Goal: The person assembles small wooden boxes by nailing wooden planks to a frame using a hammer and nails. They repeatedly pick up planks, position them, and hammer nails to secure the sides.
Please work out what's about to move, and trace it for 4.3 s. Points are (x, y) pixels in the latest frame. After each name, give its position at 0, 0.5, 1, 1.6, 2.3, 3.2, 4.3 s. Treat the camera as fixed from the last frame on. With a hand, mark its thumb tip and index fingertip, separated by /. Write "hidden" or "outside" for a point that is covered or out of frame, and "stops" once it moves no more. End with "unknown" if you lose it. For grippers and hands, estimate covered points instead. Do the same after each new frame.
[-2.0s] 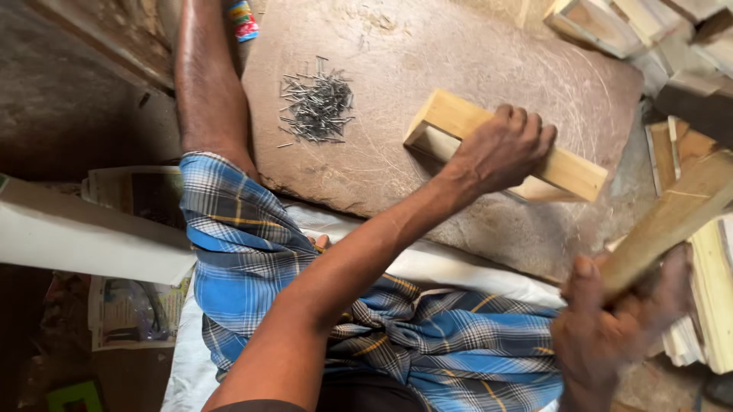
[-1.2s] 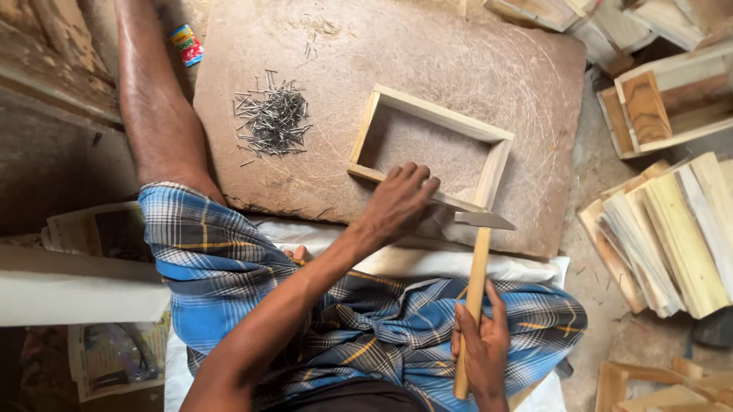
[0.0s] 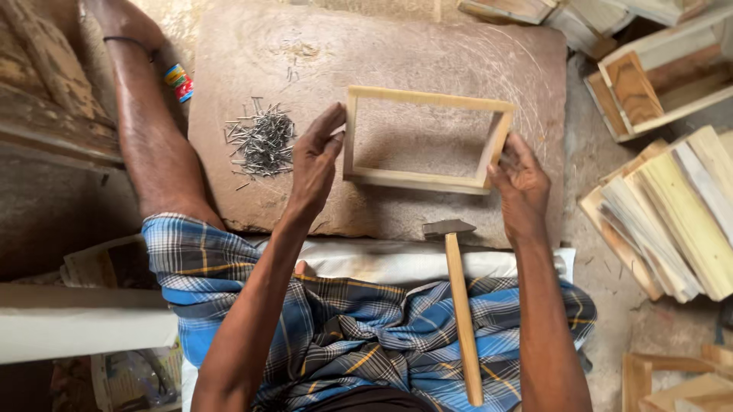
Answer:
rectangular wooden frame: (426, 140) (421, 138) (409, 141) (404, 138) hidden hidden hidden
three-strip wooden panel: (693, 212) (693, 212) (693, 212) (729, 191) (432, 146) (417, 132) (418, 125)
left hand: (344, 131)/(341, 100) (352, 165)/(342, 156) (336, 166)/(335, 168) (309, 181)/(306, 174) (359, 138)/(364, 138) (347, 170)/(347, 153) (285, 135)/(291, 125)
right hand: (489, 169)/(507, 135) (485, 184)/(485, 179) (476, 184)/(470, 185) (683, 228)/(723, 216) (529, 164)/(548, 146) (469, 191)/(474, 173) (477, 179)/(477, 172)

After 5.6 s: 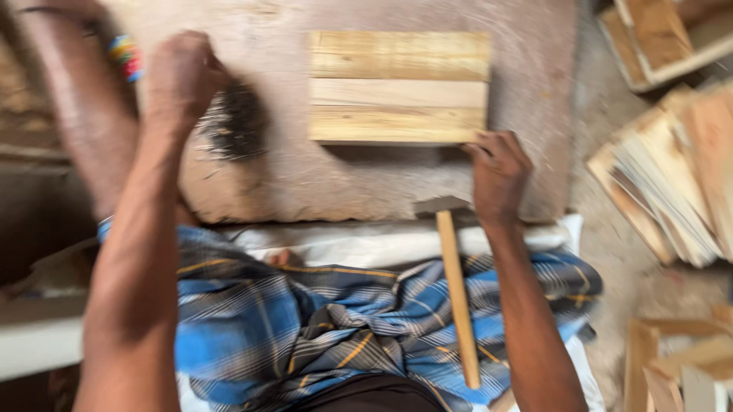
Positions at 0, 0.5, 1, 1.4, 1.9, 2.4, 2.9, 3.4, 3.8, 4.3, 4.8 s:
wooden-handled hammer: (456, 282) (456, 282) (458, 271) (490, 201) (499, 197) (520, 179) (479, 218) (461, 256) (447, 284) (451, 276) (455, 267)
three-strip wooden panel: (400, 87) (387, 110) (391, 100) (391, 100) (391, 100) (377, 92) (372, 94) (398, 122) (374, 89) (371, 92) (373, 118)
left hand: (210, 58)/(204, 59) (432, 136)/(439, 132) (432, 133)/(432, 122) (433, 135)/(433, 124) (428, 131)/(431, 113) (391, 121)/(418, 88) (394, 123)/(417, 99) (341, 88)/(328, 77) (245, 107)/(254, 98) (207, 72)/(208, 71) (270, 86)/(273, 78)
right hand: (470, 147)/(474, 142) (463, 150)/(465, 147) (433, 262)/(464, 223) (468, 243)/(510, 194) (493, 235)/(515, 196) (503, 232)/(526, 199) (460, 269)/(486, 233) (411, 171)/(422, 162) (418, 160)/(425, 156) (404, 172)/(409, 175) (439, 261)/(454, 234)

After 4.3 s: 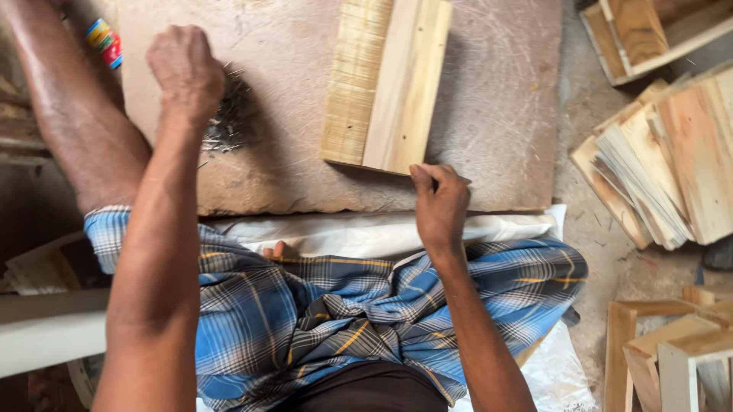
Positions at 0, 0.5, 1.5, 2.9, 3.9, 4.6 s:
wooden-handled hammer: (460, 268) (465, 259) (475, 199) (480, 207) (465, 215) (452, 254)
three-strip wooden panel: (386, 82) (388, 110) (388, 110) (374, 104) (371, 91) (351, 94)
small steel nail: hidden (258, 72) (427, 135) hidden hidden hidden
left hand: (198, 54)/(199, 53) (273, 72)/(277, 63) (423, 133)/(416, 128) (396, 167)/(398, 160) (379, 184)/(388, 169) (368, 157)/(367, 147)
right hand: (414, 165)/(418, 167) (448, 254)/(462, 226) (459, 254)/(484, 215) (476, 261)/(498, 227) (464, 261)/(479, 225) (452, 277)/(464, 254)

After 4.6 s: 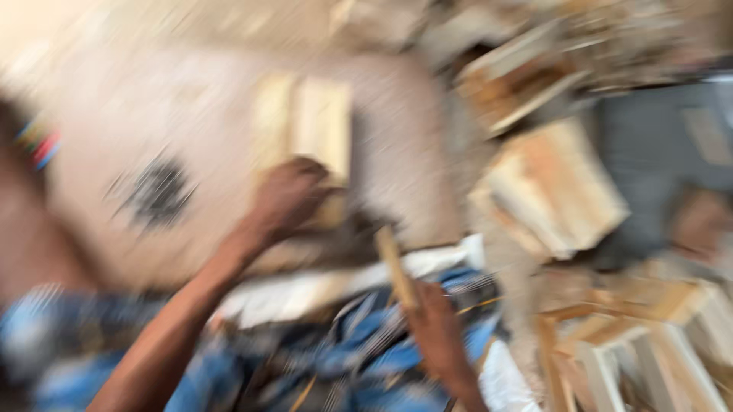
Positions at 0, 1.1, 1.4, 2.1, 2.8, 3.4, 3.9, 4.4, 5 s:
wooden-handled hammer: (399, 275) (423, 310) (423, 310) (423, 310) (431, 141) (402, 119) (406, 271) (429, 320) (429, 320)
rectangular wooden frame: hidden hidden hidden (379, 143) (366, 125) (381, 120) hidden hidden hidden
three-strip wooden panel: (304, 143) (344, 166) (344, 159) (378, 115) (366, 97) (382, 93) (365, 162) (350, 188) (368, 160)
left hand: (320, 197)/(319, 189) (279, 221)/(279, 169) (279, 216)/(282, 165) (332, 162)/(315, 108) (308, 104)/(330, 86) (302, 101)/(327, 83) (311, 184)/(323, 160) (325, 203)/(331, 186) (304, 217)/(304, 181)
right hand: (402, 299)/(409, 276) (400, 224)/(409, 191) (412, 217)/(411, 188) (428, 151)/(451, 123) (417, 193)/(447, 148) (410, 163)/(414, 118) (396, 287)/(415, 261) (410, 242)/(423, 201) (415, 209)/(424, 193)

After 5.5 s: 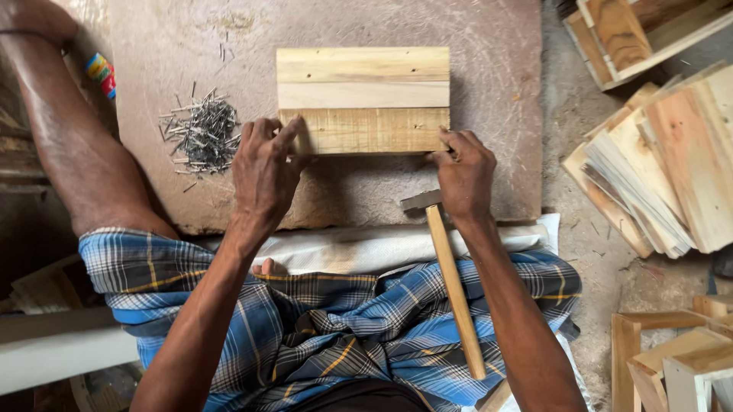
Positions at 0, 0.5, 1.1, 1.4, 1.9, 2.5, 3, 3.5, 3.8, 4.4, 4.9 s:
wooden-handled hammer: (451, 278) (451, 278) (451, 278) (451, 278) (451, 278) (451, 278) (476, 208) (451, 190) (644, 209) (524, 197) (461, 191)
three-strip wooden panel: (363, 100) (370, 97) (371, 93) (362, 93) (351, 99) (353, 98) (353, 98) (353, 98) (350, 107) (332, 107) (346, 98)
left hand: (307, 153)/(297, 124) (299, 150)/(302, 114) (165, 93)/(168, 96) (168, 92)/(164, 92) (299, 112)/(296, 101) (394, 137)/(393, 125) (397, 140)/(393, 129) (397, 143)/(388, 135) (366, 134)/(380, 104) (361, 133)/(372, 98) (355, 128)/(346, 40)
right hand: (436, 150)/(436, 128) (449, 153)/(440, 133) (445, 148)/(443, 127) (443, 146)/(435, 126) (432, 144)/(426, 128) (430, 191)/(453, 144) (452, 244)/(478, 199) (440, 222)/(449, 185) (505, 238)/(503, 238) (453, 232)/(473, 194) (454, 244)/(463, 224)

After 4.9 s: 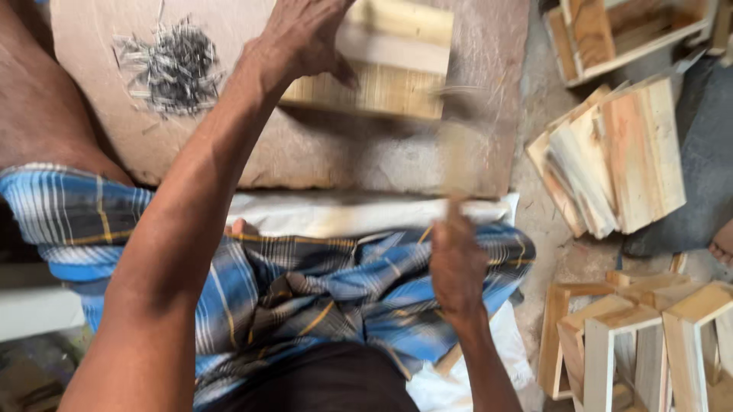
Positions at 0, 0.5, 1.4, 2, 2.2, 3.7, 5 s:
wooden-handled hammer: (455, 177) (423, 242) (423, 242) (424, 236) (425, 234) (481, 181) (459, 187)
three-strip wooden panel: (366, 55) (372, 84) (359, 68) (359, 68) (359, 68) (352, 76) (357, 58)
left hand: (361, 90)/outside (365, 111)/(338, 30) (173, 47)/(159, 42) (176, 36)/(187, 33) (310, 87)/(316, 67) (372, 134)/(372, 130) (346, 160)/(358, 134)
right hand: (444, 231)/(454, 212) (392, 188)/(402, 164) (410, 162)/(417, 140) (412, 247)/(436, 209) (417, 245)/(430, 210) (453, 239)/(477, 214) (435, 237)/(460, 198)

